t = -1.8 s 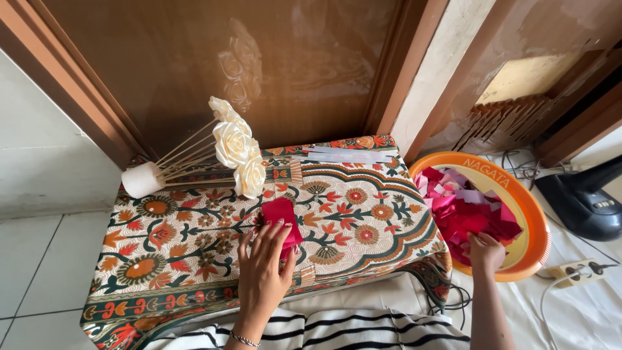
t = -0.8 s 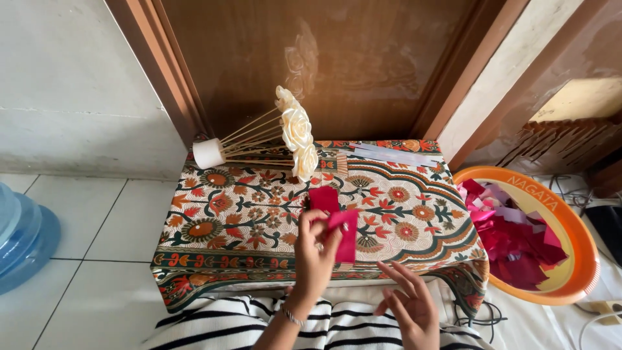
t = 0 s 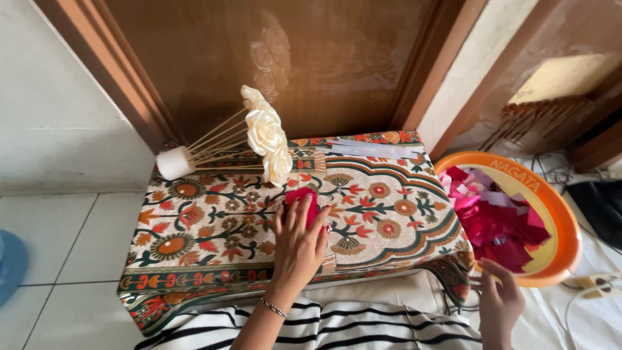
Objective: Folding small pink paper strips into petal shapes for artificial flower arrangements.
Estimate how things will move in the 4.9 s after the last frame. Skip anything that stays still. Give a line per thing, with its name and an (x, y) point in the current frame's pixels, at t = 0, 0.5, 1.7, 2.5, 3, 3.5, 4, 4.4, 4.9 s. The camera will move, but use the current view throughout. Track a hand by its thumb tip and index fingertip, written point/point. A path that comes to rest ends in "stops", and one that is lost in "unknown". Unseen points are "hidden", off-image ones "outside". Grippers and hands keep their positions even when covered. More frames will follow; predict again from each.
dark pink strip: hidden hidden (384, 254) (307, 210) (305, 204) (305, 204) (305, 204) (305, 204) hidden
dark pink strip: hidden hidden hidden hidden hidden hidden (504, 248) (392, 270) (304, 212)
left hand: (327, 229)/(328, 205) (312, 225)/(316, 205) (382, 283)/(389, 263) (308, 206)/(294, 192) (315, 228)/(308, 207) (314, 227)/(311, 211) (314, 229)/(312, 207) (384, 278)/(384, 256) (304, 209)/(301, 201)
right hand: (486, 274)/(487, 265) (491, 238)/(492, 233) (397, 281)/(400, 261) (446, 286)/(443, 271) (483, 235)/(480, 231) (465, 216)/(465, 222) (510, 256)/(527, 239) (402, 272)/(408, 242) (334, 258)/(343, 232)

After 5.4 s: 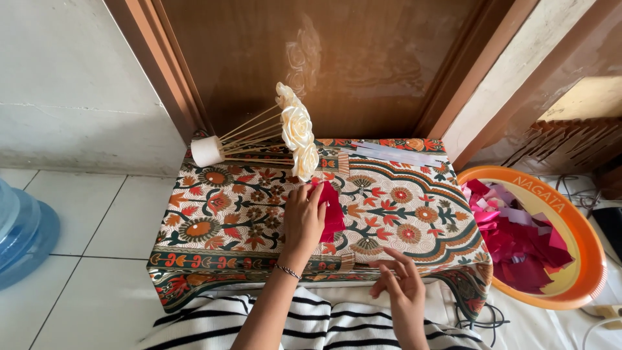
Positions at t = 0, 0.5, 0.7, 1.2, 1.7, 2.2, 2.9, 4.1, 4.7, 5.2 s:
dark pink strip: hidden hidden hidden hidden (508, 253) (382, 260) (328, 202) (323, 210) (314, 208) (312, 200)
left hand: (323, 202)/(320, 184) (335, 226)/(335, 205) (338, 226)/(336, 206) (336, 226)/(334, 207) (336, 226)/(336, 205) (378, 259)/(385, 258) (324, 205)/(316, 188) (320, 231)/(305, 198) (311, 230)/(301, 194) (333, 240)/(320, 205)
right hand: (384, 268)/(384, 250) (520, 276)/(523, 265) (512, 256)/(507, 252) (491, 248)/(495, 245) (524, 257)/(521, 249) (388, 288)/(384, 271) (397, 288)/(391, 275) (351, 205)/(354, 186) (349, 218)/(355, 196) (505, 248)/(502, 238)

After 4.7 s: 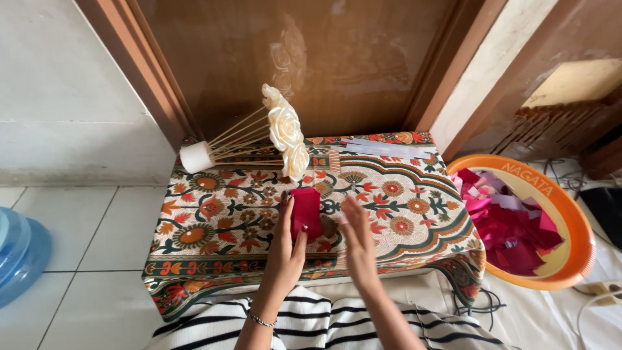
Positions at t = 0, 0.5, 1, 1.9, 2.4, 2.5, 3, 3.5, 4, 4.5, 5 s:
dark pink strip: hidden hidden hidden (339, 231) (310, 211) (310, 210) (307, 206) stops
left hand: (304, 234)/(292, 198) (327, 243)/(312, 208) (318, 243)/(312, 211) (331, 214)/(335, 207) (300, 200)/(312, 195) (301, 200)/(310, 192) (307, 220)/(312, 204) (312, 222)/(315, 205) stops
right hand: (342, 220)/(346, 197) (498, 237)/(495, 227) (489, 230)/(492, 227) (341, 240)/(348, 219) (309, 225)/(308, 221) (307, 228)/(306, 222) (307, 251)/(306, 233) (505, 237)/(500, 232) (482, 230)/(482, 230) (496, 237)/(513, 240) (511, 228)/(505, 215)

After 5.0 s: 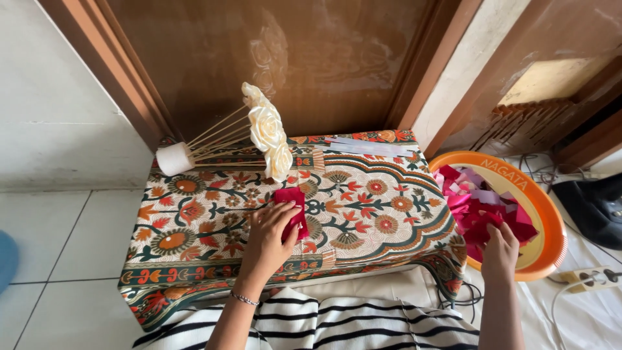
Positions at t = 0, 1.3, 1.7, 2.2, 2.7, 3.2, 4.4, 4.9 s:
dark pink strip: (489, 224) (323, 237) (285, 212) (283, 205) (289, 206) (289, 206) (289, 206) hidden
dark pink strip: hidden hidden hidden hidden hidden hidden (444, 222) (293, 210)
left hand: (297, 227)/(299, 209) (332, 239)/(332, 219) (288, 194)/(277, 189) (284, 225)/(294, 206) (282, 225)/(289, 206) (284, 225)/(291, 207) (303, 228)/(310, 215) (292, 208)/(277, 178)
right hand: (492, 227)/(486, 215) (341, 227)/(328, 226) (297, 216)/(297, 201) (291, 222)/(293, 218) (448, 235)/(450, 223) (455, 243)/(462, 244) (444, 244)/(463, 209) (315, 244)/(311, 212)

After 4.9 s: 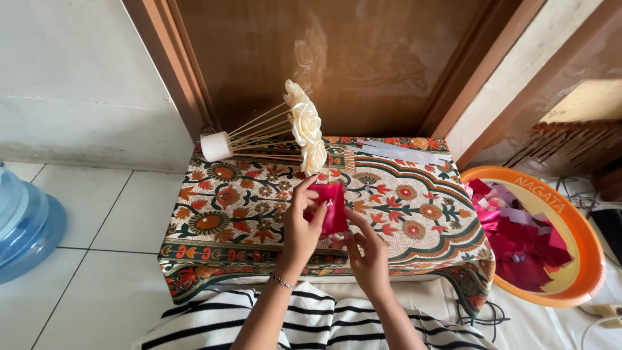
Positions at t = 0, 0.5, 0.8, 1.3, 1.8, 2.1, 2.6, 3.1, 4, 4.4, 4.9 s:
dark pink strip: hidden hidden hidden hidden hidden (500, 249) (476, 225) (328, 203) (321, 203) stops
left hand: (327, 205)/(316, 175) (317, 205)/(313, 185) (323, 221)/(334, 201) (326, 224)/(323, 213) (326, 226)/(321, 228) (327, 225)/(321, 226) (334, 226)/(337, 209) (330, 210)/(321, 184) (318, 217)/(323, 201) stops
right hand: (345, 243)/(345, 211) (334, 229)/(326, 220) (335, 233)/(327, 219) (504, 246)/(499, 233) (482, 248)/(484, 245) (494, 251)/(514, 244) (474, 241)/(474, 227) (339, 219)/(341, 212) (356, 244)/(355, 237) (507, 252)/(527, 250) (482, 261)/(487, 261)

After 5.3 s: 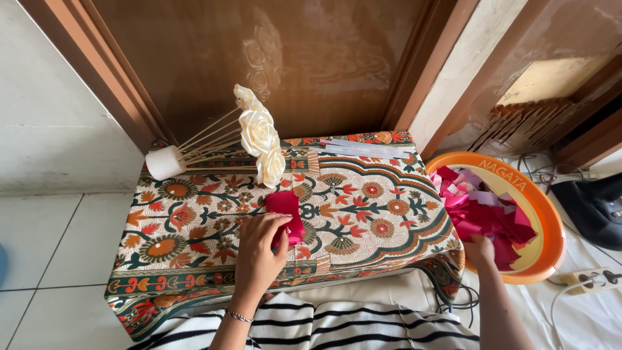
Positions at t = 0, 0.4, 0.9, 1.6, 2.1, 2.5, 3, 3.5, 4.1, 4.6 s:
dark pink strip: (473, 230) (505, 225) (356, 263) (293, 214) (286, 208) stops
dark pink strip: hidden hidden hidden hidden hidden hidden hidden (484, 221) (399, 239) (319, 254)
left hand: (286, 233)/(288, 219) (291, 237)/(293, 220) (344, 278)/(350, 238) (284, 201)/(278, 194) (284, 228)/(293, 214) (290, 230)/(283, 212) (291, 233)/(289, 217) (293, 236)/(293, 217) (318, 250)/(319, 228) (308, 247)/(306, 238)
right hand: (458, 242)/(466, 245) (500, 217)/(501, 230) (353, 261)/(353, 255) (295, 228)/(306, 244) (310, 242)/(318, 239) (479, 232)/(479, 231) (453, 234)/(457, 232) (484, 236)/(503, 228) (417, 262)/(420, 226) (327, 277)/(330, 248)

